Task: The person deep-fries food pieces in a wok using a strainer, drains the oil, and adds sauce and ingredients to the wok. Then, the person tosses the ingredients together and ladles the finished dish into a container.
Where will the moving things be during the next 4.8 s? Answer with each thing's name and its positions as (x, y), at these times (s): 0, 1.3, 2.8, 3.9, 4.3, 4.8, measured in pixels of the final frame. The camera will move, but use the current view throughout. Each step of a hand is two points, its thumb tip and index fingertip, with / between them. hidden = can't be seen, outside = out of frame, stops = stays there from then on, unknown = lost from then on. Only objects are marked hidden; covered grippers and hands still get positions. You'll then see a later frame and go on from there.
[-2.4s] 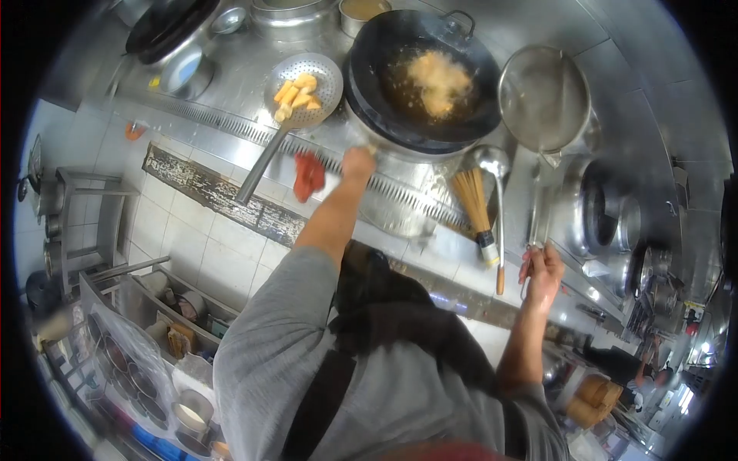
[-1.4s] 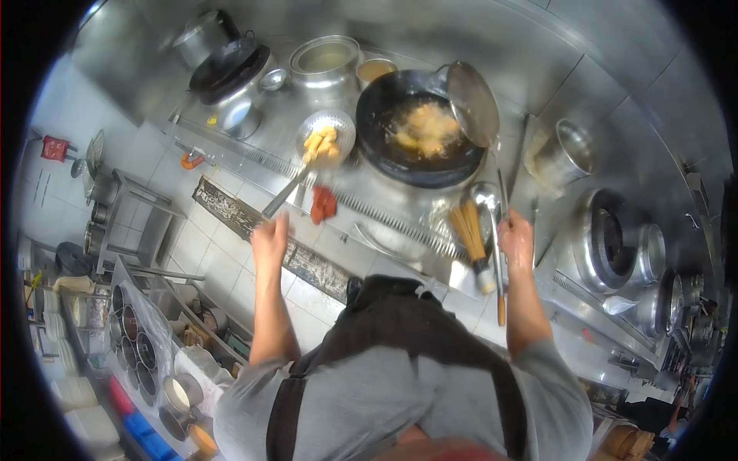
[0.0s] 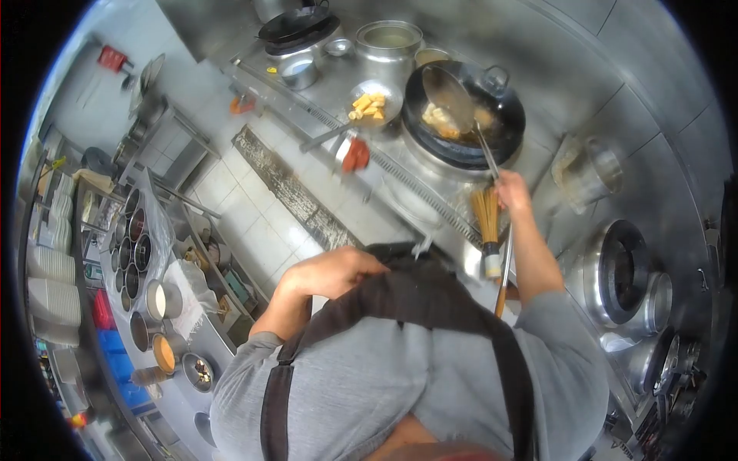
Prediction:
long-handled wire mesh strainer: (449, 100) (432, 83) (435, 84) (476, 102) (486, 117) (470, 119)
golden fried food pieces: (444, 120) (444, 120) (433, 86) (463, 90) (466, 98) (455, 105)
left hand: (369, 284)/(388, 272) (331, 139)/(331, 141) (327, 131)/(326, 135) (310, 284)/(308, 287) (332, 289)/(327, 297) (343, 329)/(342, 331)
right hand: (500, 178)/(494, 178) (450, 173)/(446, 179) (437, 141)/(435, 144) (487, 190)/(484, 189) (505, 205)/(504, 203) (502, 202)/(500, 211)

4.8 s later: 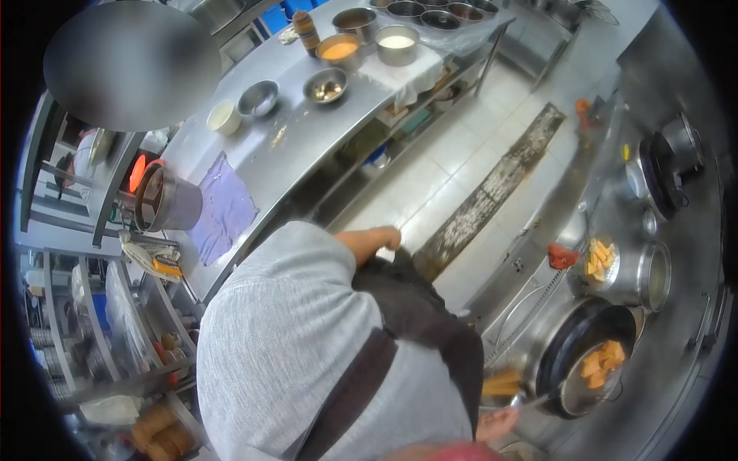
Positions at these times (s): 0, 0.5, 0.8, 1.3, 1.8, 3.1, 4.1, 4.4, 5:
long-handled wire mesh strainer: (592, 380) (621, 362) (618, 225) (336, 66) (268, 72) (605, 405) (573, 445) (543, 450) outside
red cloth: (562, 257) (562, 257) (562, 257) (562, 257) (562, 257) (562, 257) (555, 268) (584, 286) (577, 325)
golden fried food pieces: (602, 363) (618, 334) (569, 159) (240, 73) (212, 99) (278, 118) hidden hidden hidden
left hand: (394, 246)/(390, 244) (371, 231)/(372, 229) (337, 183)/(341, 175) (262, 179)/(257, 170) (258, 177)/(253, 170) (445, 205)/(449, 210) (559, 271)/(565, 269) (589, 291)/(587, 294) (584, 331)/(588, 332)
right hand: (518, 409)/(510, 407) (516, 414)/(518, 404) (480, 366)/(491, 346) (302, 159)/(307, 156) (273, 123)/(277, 116) (540, 417)/(540, 416) (541, 430)/(539, 430) (512, 448)/(510, 446) outside

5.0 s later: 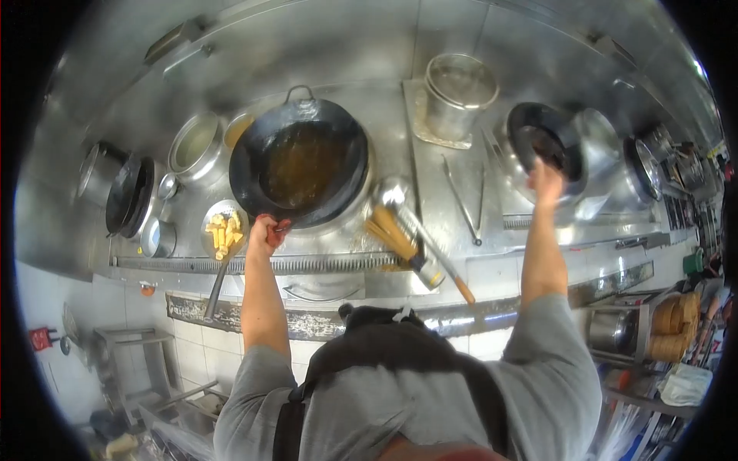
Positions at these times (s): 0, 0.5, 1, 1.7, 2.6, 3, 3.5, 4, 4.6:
black wok: (299, 161) (296, 177) (315, 177) (405, 86) (415, 61) (424, 40) (410, 28) (284, 182) (292, 164)
red cloth: (277, 232) (293, 239) (291, 250) (371, 118) (395, 56) (411, 18) (377, 2) (209, 212) (256, 228)
left hand: (274, 219)/(272, 211) (286, 235)/(281, 234) (283, 233)/(281, 230) (362, 101)/(372, 102) (395, 34)/(399, 39) outside outside (202, 194)/(204, 190) (252, 221)/(246, 218)
right hand: (534, 159)/(532, 168) (500, 345)/(502, 351) (505, 335)/(503, 338) (494, 375)/(495, 376) (487, 373)/(486, 375) (486, 380)/(482, 383) (476, 381)/(474, 383) (422, 331)/(427, 324) (384, 304)/(385, 298)

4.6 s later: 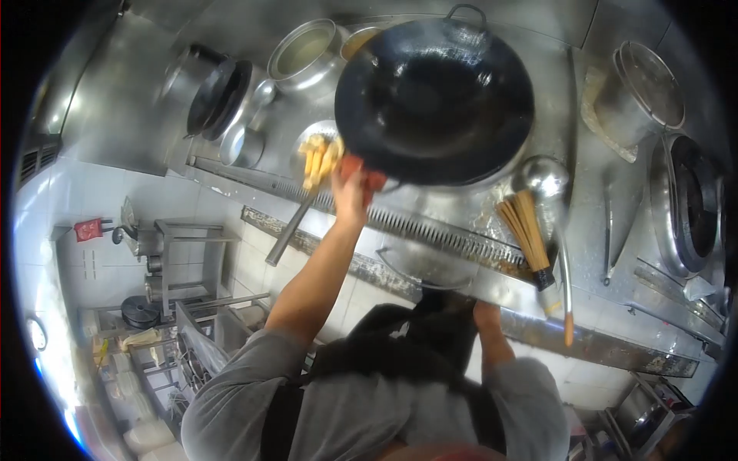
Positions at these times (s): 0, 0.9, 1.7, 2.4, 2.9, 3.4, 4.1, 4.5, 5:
red cloth: (363, 175) (340, 224) (346, 235) stops
steel ladle with wooden handle: (557, 230) hidden (243, 309) (238, 428) (244, 432) (229, 428) (341, 286) (497, 154) (507, 164)
small steel bowl: hidden outside outside outside outside outside (266, 302) (345, 117) (374, 64)
garlic, ginger and spice pieces: hidden outside outside outside outside (244, 455) (281, 290) (362, 119) (396, 73)
left hand: (360, 163)/(352, 155) (338, 246)/(316, 233) (341, 429)/(343, 426) outside outside (253, 456)/(255, 458) (267, 310)/(265, 311) (335, 126)/(335, 131) (366, 81)/(364, 79)
right hand: (479, 299)/(483, 291) (577, 298)/(585, 295) (281, 404)/(274, 388) (241, 447)/(234, 443) (236, 460)/(238, 454) outside/(224, 457) (364, 436)/(353, 390) (519, 298)/(516, 246) (508, 261)/(508, 229)

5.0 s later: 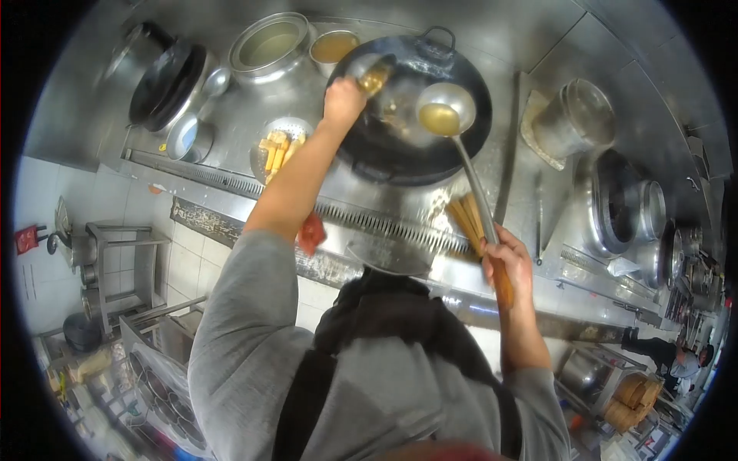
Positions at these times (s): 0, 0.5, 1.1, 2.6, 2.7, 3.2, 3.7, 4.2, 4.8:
steel ladle with wooden handle: (470, 173) (429, 169) (496, 208) (448, 190) (450, 185) (447, 153) (438, 164) (436, 148) (456, 145)
small steel bowl: (374, 77) (381, 141) (382, 147) (271, 370) (271, 375) (294, 333) (312, 254) (289, 174) (359, 126)
garlic, ginger and spice pieces: (375, 83) (389, 100) (406, 121) stops
left hand: (356, 90)/(352, 87) (357, 131)/(357, 134) (340, 117)/(342, 121) (275, 359)/(276, 360) (279, 375)/(281, 376) (291, 344)/(290, 348) (287, 252)/(283, 260) (279, 182)/(276, 186) (344, 120)/(339, 122)
right hand: (492, 244)/(485, 223) (459, 250)/(463, 220) (502, 305)/(511, 273) (472, 255)/(475, 229) (466, 239)/(469, 214) (470, 210)/(468, 180) (467, 223)/(470, 199) (453, 208)/(460, 181) (477, 231)/(477, 204)

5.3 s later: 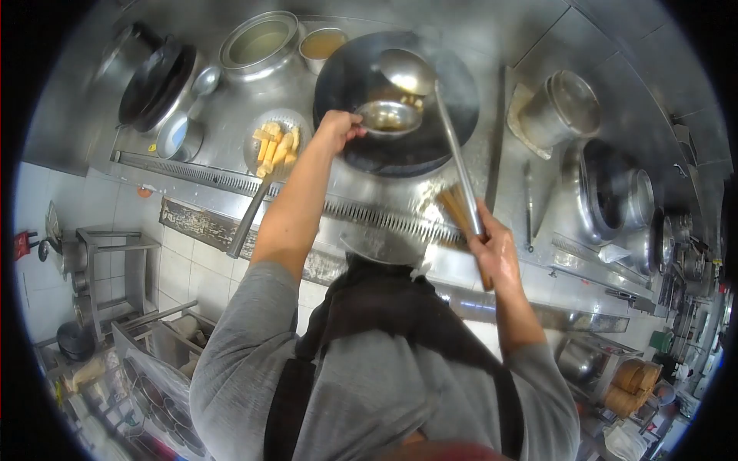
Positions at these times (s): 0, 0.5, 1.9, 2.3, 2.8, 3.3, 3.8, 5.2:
steel ladle with wooden handle: (447, 133) (474, 160) (426, 123) (449, 155) (434, 143) (423, 119) (392, 127) (442, 149)
small steel bowl: (389, 118) (412, 93) outside hidden hidden hidden hidden hidden
left hand: (360, 111)/(359, 115) (368, 99)/(370, 93) (302, 358)/(295, 352) (216, 255)/(204, 256) (225, 82)/(215, 74) (235, 57)/(231, 53) (230, 139)/(226, 125) (409, 261)/(412, 261)
right hand: (473, 236)/(480, 201) (497, 256)/(501, 227) (440, 183)/(447, 156) (446, 230)/(462, 206) (414, 230)/(435, 207) (390, 219)/(417, 190) (393, 204)/(408, 182) (449, 231)/(458, 203)

